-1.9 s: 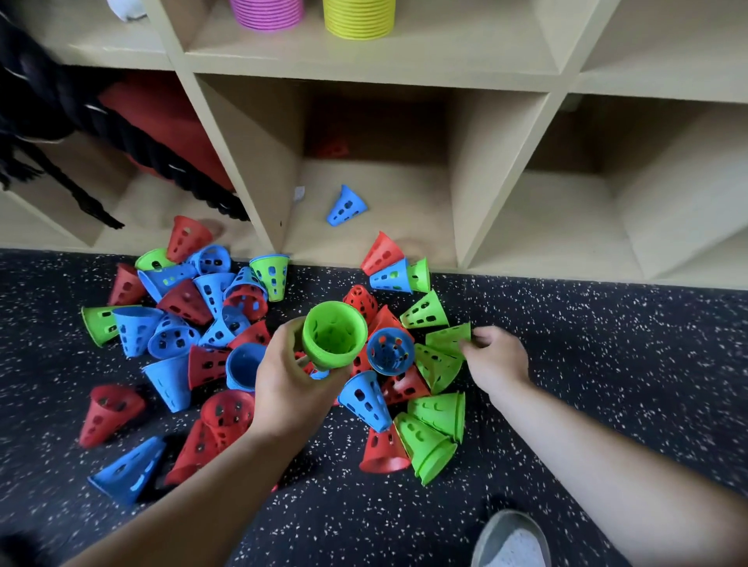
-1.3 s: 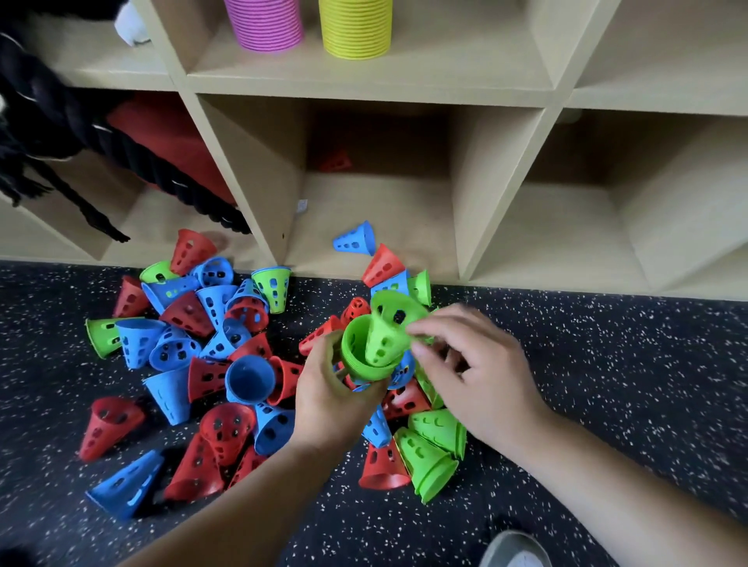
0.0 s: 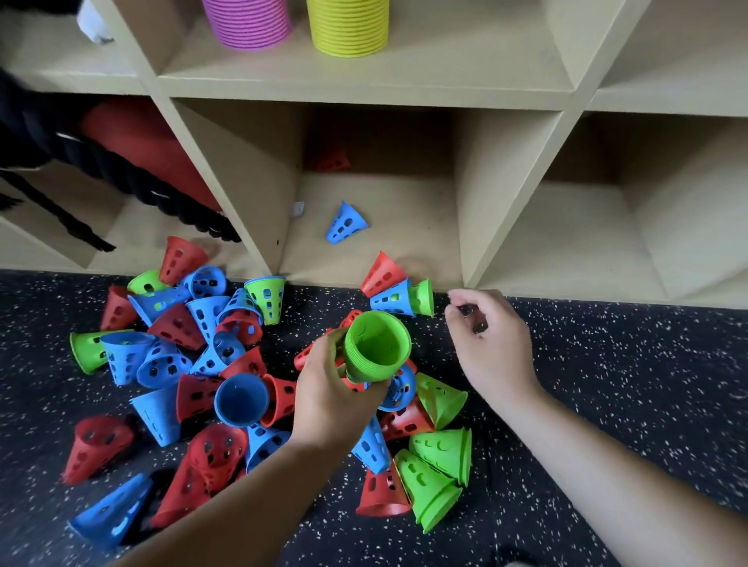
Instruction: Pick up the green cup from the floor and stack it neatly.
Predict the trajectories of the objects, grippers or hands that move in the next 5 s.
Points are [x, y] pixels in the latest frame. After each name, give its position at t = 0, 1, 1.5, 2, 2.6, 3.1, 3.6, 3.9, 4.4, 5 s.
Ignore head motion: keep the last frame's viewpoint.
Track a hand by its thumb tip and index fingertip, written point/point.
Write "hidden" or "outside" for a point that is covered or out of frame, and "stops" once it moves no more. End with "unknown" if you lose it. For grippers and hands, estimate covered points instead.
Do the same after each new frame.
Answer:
stack of green cups: [376, 346] [362, 363] [352, 399] [364, 395] [383, 394] [376, 396] [374, 382] [373, 381] [367, 384] [346, 378]
green cup: [422, 298] [401, 309] hidden hidden hidden hidden hidden hidden hidden hidden
green cup: [441, 400] [441, 400] [441, 400] [459, 370] hidden hidden hidden hidden hidden hidden
green cup: [444, 452] [444, 452] [444, 452] [444, 452] [444, 452] [440, 450] [440, 332] hidden hidden hidden
green cup: [427, 490] [427, 490] [427, 490] [427, 490] [427, 490] [427, 490] [427, 490] [427, 490] [427, 473] [402, 336]
left hand: [389, 379]/[358, 332] [379, 394]/[346, 349] [371, 433]/[332, 386] [379, 429]/[345, 386] [395, 428]/[361, 386] [389, 430]/[356, 389] [391, 412]/[356, 369] [388, 413]/[352, 371] [378, 420]/[346, 377] [368, 408]/[326, 367]
right hand: [448, 308]/[448, 295] [450, 317]/[451, 316] [474, 390]/[470, 391] [472, 376]/[468, 360] [490, 417]/[495, 408] [455, 441]/[455, 443] [475, 362]/[471, 349] [458, 404]/[456, 397] [425, 479]/[429, 485] [427, 360]/[426, 344]

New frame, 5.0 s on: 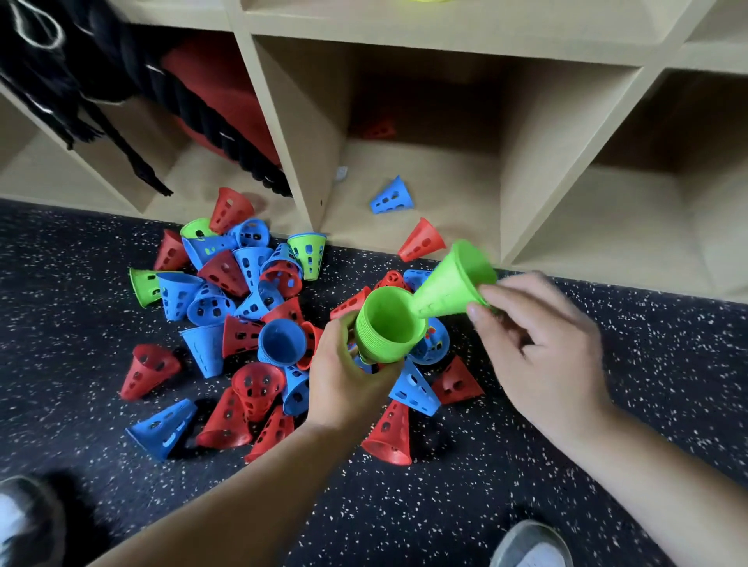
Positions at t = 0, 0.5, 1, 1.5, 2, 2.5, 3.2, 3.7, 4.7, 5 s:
stack of green cups: [389, 324] [328, 283] [262, 269] [248, 270] [246, 261] [213, 273] [161, 284] [153, 279] [83, 307] [95, 313]
green cup: [307, 255] [307, 255] [305, 246] [273, 207] hidden hidden hidden hidden hidden hidden
green cup: [196, 229] [196, 229] [196, 229] [196, 229] [196, 229] [196, 229] [192, 232] [153, 181] hidden hidden
green cup: [145, 285] [145, 285] [145, 285] [145, 285] [145, 285] [145, 285] [145, 285] [145, 285] [133, 268] [105, 216]
blue cup: hidden hidden [304, 239] [295, 183] [265, 187] [321, 286] [338, 292] stops
left hand: [408, 354]/[372, 311] [339, 309]/[303, 278] [273, 289]/[235, 265] [259, 290]/[223, 265] [255, 280]/[218, 258] [218, 291]/[182, 269] [166, 305]/[124, 284] [158, 305]/[116, 281] [89, 325]/[43, 316] [102, 331]/[56, 321]
right hand: [478, 304]/[476, 291] [365, 210]/[358, 207] [307, 231]/[305, 224] [280, 194]/[285, 194] [234, 168]/[249, 171] [289, 268]/[307, 272] [189, 220]/[191, 214] [159, 183]/[160, 183] [134, 283]/[135, 269] [105, 234]/[104, 224]

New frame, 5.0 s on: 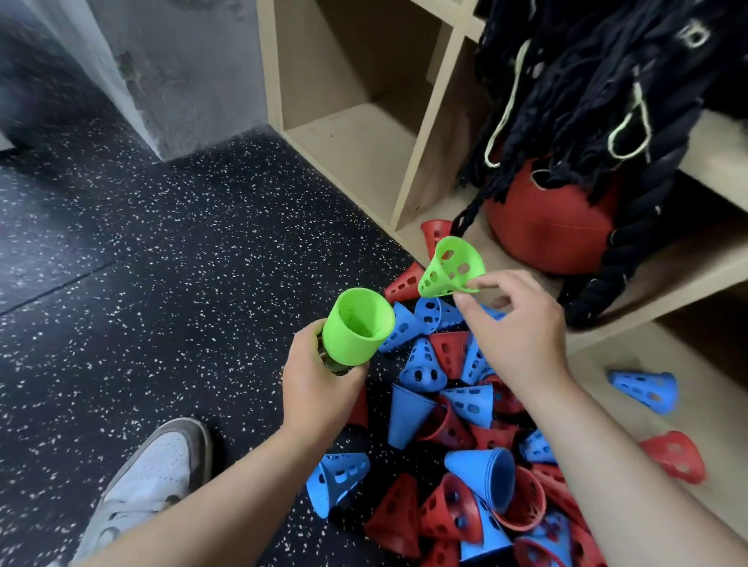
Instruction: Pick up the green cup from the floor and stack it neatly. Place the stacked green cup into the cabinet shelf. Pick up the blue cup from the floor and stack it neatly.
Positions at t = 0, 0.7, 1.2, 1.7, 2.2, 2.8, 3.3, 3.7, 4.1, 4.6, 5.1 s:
stack of green cups: [358, 327] [440, 338] [544, 284] outside outside outside outside stops
left hand: [366, 358]/[337, 322] [455, 408]/[425, 352] [583, 409]/[510, 297] outside outside outside outside outside outside outside outside
right hand: [458, 294]/[466, 286] [533, 423]/[518, 368] outside outside outside outside outside outside outside outside outside

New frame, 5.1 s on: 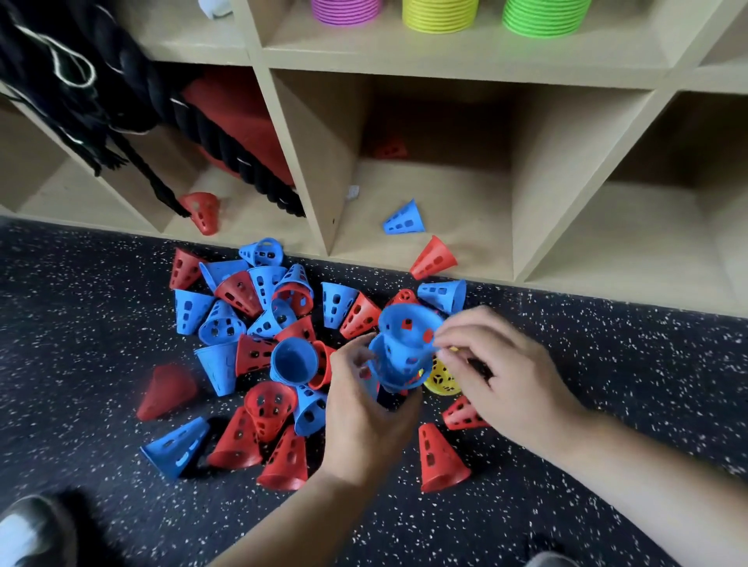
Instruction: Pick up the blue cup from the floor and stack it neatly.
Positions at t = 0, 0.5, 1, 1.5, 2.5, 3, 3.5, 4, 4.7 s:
stack of blue cups: [397, 365] [364, 354] [346, 340] [304, 335] [240, 313] [186, 322] [207, 322] stops
blue cup: [443, 296] [440, 301] [440, 258] hidden hidden hidden hidden hidden hidden
blue cup: [294, 278] [294, 278] [294, 278] [294, 278] [294, 278] [293, 278] [256, 270] hidden hidden
red cup: [293, 299] [293, 299] [293, 299] [293, 299] [293, 299] [290, 295] [254, 248] [283, 267] [389, 310]
left hand: [421, 385]/[383, 351] [391, 377]/[348, 331] [362, 362]/[334, 317] [322, 351]/[283, 312] [252, 330]/[210, 297] [205, 330]/[149, 308] [218, 336]/[176, 309] stops
right hand: [443, 345]/[438, 339] [452, 306]/[466, 318] [467, 266]/[462, 259] [368, 272]/[359, 264] [244, 275]/[242, 266] [290, 287]/[291, 274] [254, 235]/[248, 242] [291, 252]/[298, 263] [408, 311]/[407, 313]

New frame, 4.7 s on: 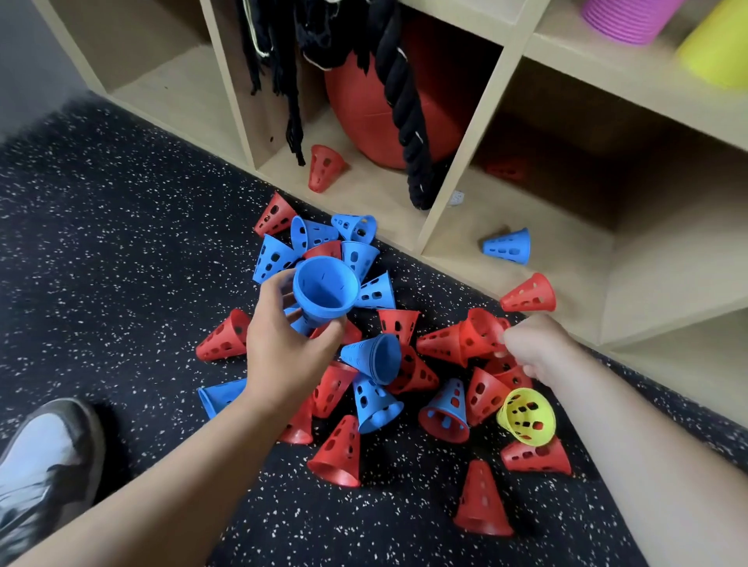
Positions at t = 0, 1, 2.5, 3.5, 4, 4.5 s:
stack of blue cups: [324, 291] [297, 291] [327, 323] [305, 322] [326, 326] [312, 327]
blue cup: [373, 358] [373, 358] [395, 318] hidden hidden hidden
blue cup: hidden hidden [339, 372] [364, 337] hidden hidden
left hand: [343, 313]/[310, 272] [316, 309]/[282, 271] [342, 356]/[309, 307] [323, 347]/[283, 309] [340, 355]/[304, 313] [325, 354]/[290, 313]
right hand: [508, 345]/[504, 346] [389, 294]/[389, 287] [418, 326]/[412, 322] [382, 342]/[379, 337] [385, 333]/[377, 300] [398, 397]/[390, 389]

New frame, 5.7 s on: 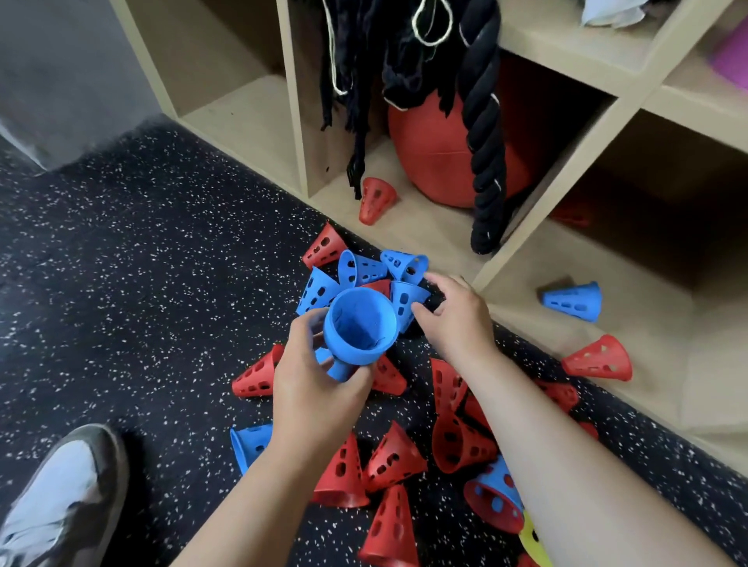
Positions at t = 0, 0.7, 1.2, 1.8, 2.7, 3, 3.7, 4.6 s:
stack of blue cups: [359, 327] [357, 319] [341, 306] [344, 305] [314, 297] [322, 304] [299, 307] [297, 304]
blue cup: [408, 303] [390, 278] hidden hidden hidden hidden hidden hidden
blue cup: [404, 267] [402, 266] [401, 265] [390, 251] hidden hidden hidden hidden
blue cup: [360, 270] [360, 270] [360, 270] [360, 270] [357, 262] [376, 214] hidden hidden
blue cup: [318, 292] [318, 292] [318, 292] [318, 292] [318, 292] [318, 292] [340, 277] hidden
left hand: [377, 354]/[343, 313] [378, 343]/[347, 300] [356, 335]/[325, 293] [355, 334]/[331, 295] [333, 321]/[290, 290] [338, 328]/[299, 295] [322, 320]/[280, 291] [322, 323]/[276, 295]
right hand: [416, 300]/[423, 269] [413, 298]/[405, 289] [406, 255]/[410, 262] [409, 272]/[400, 263] [366, 268]/[356, 266] [391, 236]/[388, 227] [335, 283]/[312, 274] [317, 276]/[316, 262]

